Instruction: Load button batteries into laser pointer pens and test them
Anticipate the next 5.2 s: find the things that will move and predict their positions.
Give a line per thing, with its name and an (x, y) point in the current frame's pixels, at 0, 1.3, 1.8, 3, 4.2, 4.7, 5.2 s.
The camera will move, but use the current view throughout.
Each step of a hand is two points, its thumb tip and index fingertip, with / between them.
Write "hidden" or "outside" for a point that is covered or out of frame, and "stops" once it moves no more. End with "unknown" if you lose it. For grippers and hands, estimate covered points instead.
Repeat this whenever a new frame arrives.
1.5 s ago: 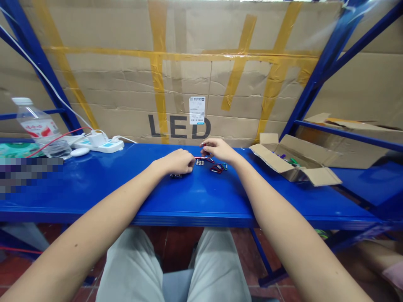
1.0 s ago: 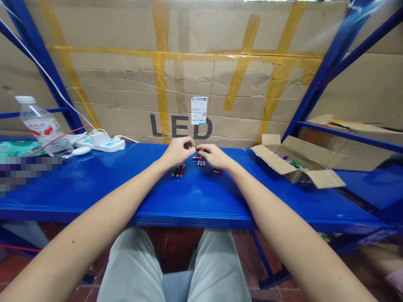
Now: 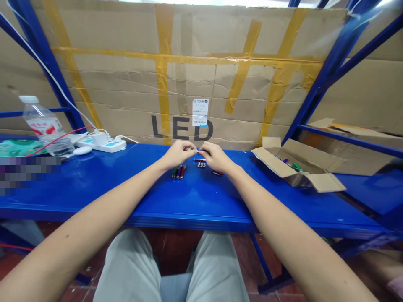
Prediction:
red laser pointer pen: (200, 151) (202, 153) (198, 150) (197, 148) (193, 155) (189, 150) (195, 148)
silver pen end cap: (197, 150) hidden (196, 142) (194, 141) (199, 151) (197, 147) hidden
left hand: (197, 152)/(196, 156) (200, 165)/(207, 146) (203, 160)/(199, 141) (204, 156)/(199, 140) (196, 138)/(200, 151) (193, 137)/(194, 147) (194, 144)/(194, 146)
right hand: (199, 152)/(201, 156) (197, 153)/(201, 153) (211, 150)/(210, 153) (213, 143)/(214, 140) (200, 146)/(198, 144) (202, 148)/(198, 145) (201, 152)/(200, 154)

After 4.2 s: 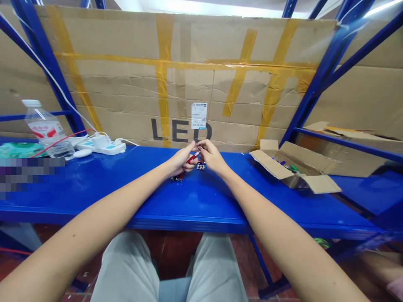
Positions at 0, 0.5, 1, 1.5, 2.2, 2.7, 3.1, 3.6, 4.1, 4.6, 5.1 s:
left hand: (195, 140)/(199, 153) (192, 140)/(194, 150) (193, 147)/(194, 148) (193, 143)/(196, 149) (172, 130)/(189, 137) (170, 130)/(190, 137) (174, 132)/(191, 138) stops
right hand: (199, 148)/(197, 146) (201, 150)/(197, 147) (200, 155)/(199, 156) (199, 154)/(199, 157) (195, 154)/(194, 156) (195, 154)/(195, 158) (195, 156)/(195, 158) (195, 155)/(196, 158) (196, 155)/(191, 155) (196, 154)/(193, 156) (196, 155)/(194, 157)

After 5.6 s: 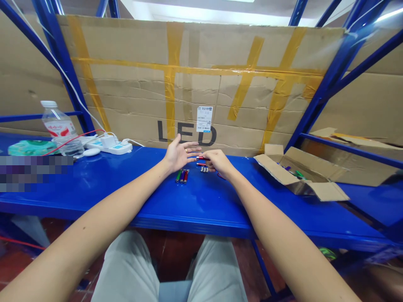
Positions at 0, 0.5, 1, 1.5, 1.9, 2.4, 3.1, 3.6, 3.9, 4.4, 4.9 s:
red laser pointer pen: (201, 158) (206, 157) (206, 156) (206, 156) (207, 156) (210, 155) (211, 156) (208, 161) stops
left hand: (181, 133)/(199, 143) (181, 132)/(199, 144) (181, 133)/(200, 144) (181, 132)/(199, 142) (182, 132)/(199, 143) (206, 156)/(206, 155) (206, 155)/(204, 155) (204, 161)/(201, 162) (206, 164)/(204, 164) (198, 160)/(198, 161) (188, 170)/(187, 171)
right hand: (204, 155)/(206, 160) (208, 154)/(207, 158) (208, 154)/(207, 159) (207, 155)/(204, 158) (208, 154)/(206, 158) (206, 155)/(209, 154) (219, 159)/(214, 160) (217, 164)/(212, 164) (213, 167)/(212, 166) (215, 162)/(209, 160) (191, 176)/(186, 179)

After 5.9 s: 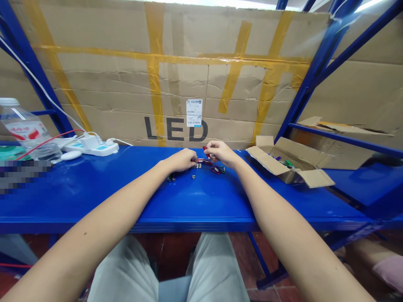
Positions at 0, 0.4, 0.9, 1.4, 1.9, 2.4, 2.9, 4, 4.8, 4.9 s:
red laser pointer pen: (207, 151) (204, 148) (202, 155) (198, 159) (200, 156) (202, 151) (205, 153) (203, 150) (205, 153) (204, 154)
silver button battery: hidden hidden hidden (192, 168) (199, 151) (201, 148) hidden hidden hidden hidden
silver button battery: hidden hidden hidden hidden (187, 167) (187, 167) (187, 167) (201, 147) hidden hidden
right hand: (204, 153)/(210, 150) (201, 149)/(203, 144) (201, 160)/(202, 157) (199, 164)/(200, 162) (199, 161)/(202, 159) (200, 157)/(204, 155) (208, 155)/(204, 155) stops

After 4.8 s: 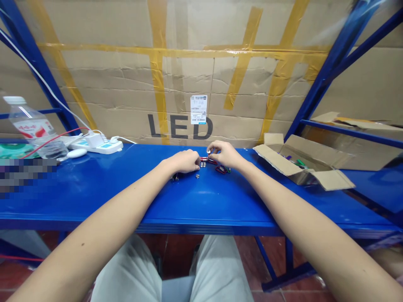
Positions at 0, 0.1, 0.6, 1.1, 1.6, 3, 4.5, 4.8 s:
red laser pointer pen: (209, 152) (209, 153) (207, 152) (209, 152) (208, 152) (205, 151) (200, 143) (186, 136)
silver pen end cap: (197, 176) (197, 176) (197, 176) (197, 176) (199, 173) (203, 150) (198, 135) hidden
red carabiner clip: hidden hidden hidden (220, 170) (220, 170) (220, 170) hidden (211, 151)
silver button battery: (198, 167) (197, 166) (205, 148) hidden hidden hidden hidden hidden
left hand: (196, 168)/(197, 169) (195, 168)/(197, 169) (203, 150)/(206, 151) (200, 156)/(205, 157) (196, 170)/(198, 171) (205, 151)/(203, 154) (204, 153)/(201, 134) (196, 144)/(191, 132)
right hand: (211, 155)/(207, 153) (211, 155)/(207, 154) (208, 157)/(207, 156) (209, 156)/(208, 154) (209, 156)/(206, 154) (207, 152)/(206, 154) (214, 173)/(217, 174) (210, 155)/(211, 153)

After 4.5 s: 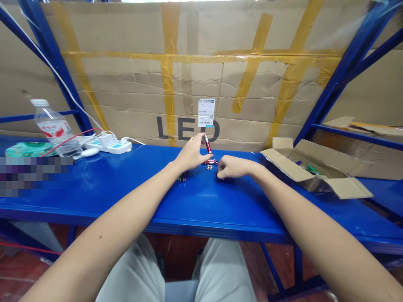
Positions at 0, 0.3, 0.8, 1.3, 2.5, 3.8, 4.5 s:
red laser pointer pen: (208, 145) (194, 138) (198, 150) (192, 157) (205, 143) (213, 147) (209, 149)
left hand: (211, 155)/(209, 136) (204, 147)/(198, 134) (205, 145)/(202, 144) (194, 163)/(191, 160) (214, 147)/(213, 151) (212, 150)/(213, 148) (213, 147)/(209, 150)
right hand: (221, 176)/(224, 177) (217, 157)/(218, 156) (218, 158)/(218, 162) (216, 162)/(215, 164) (214, 151)/(213, 153) (213, 148)/(214, 148) (215, 147)/(216, 145)

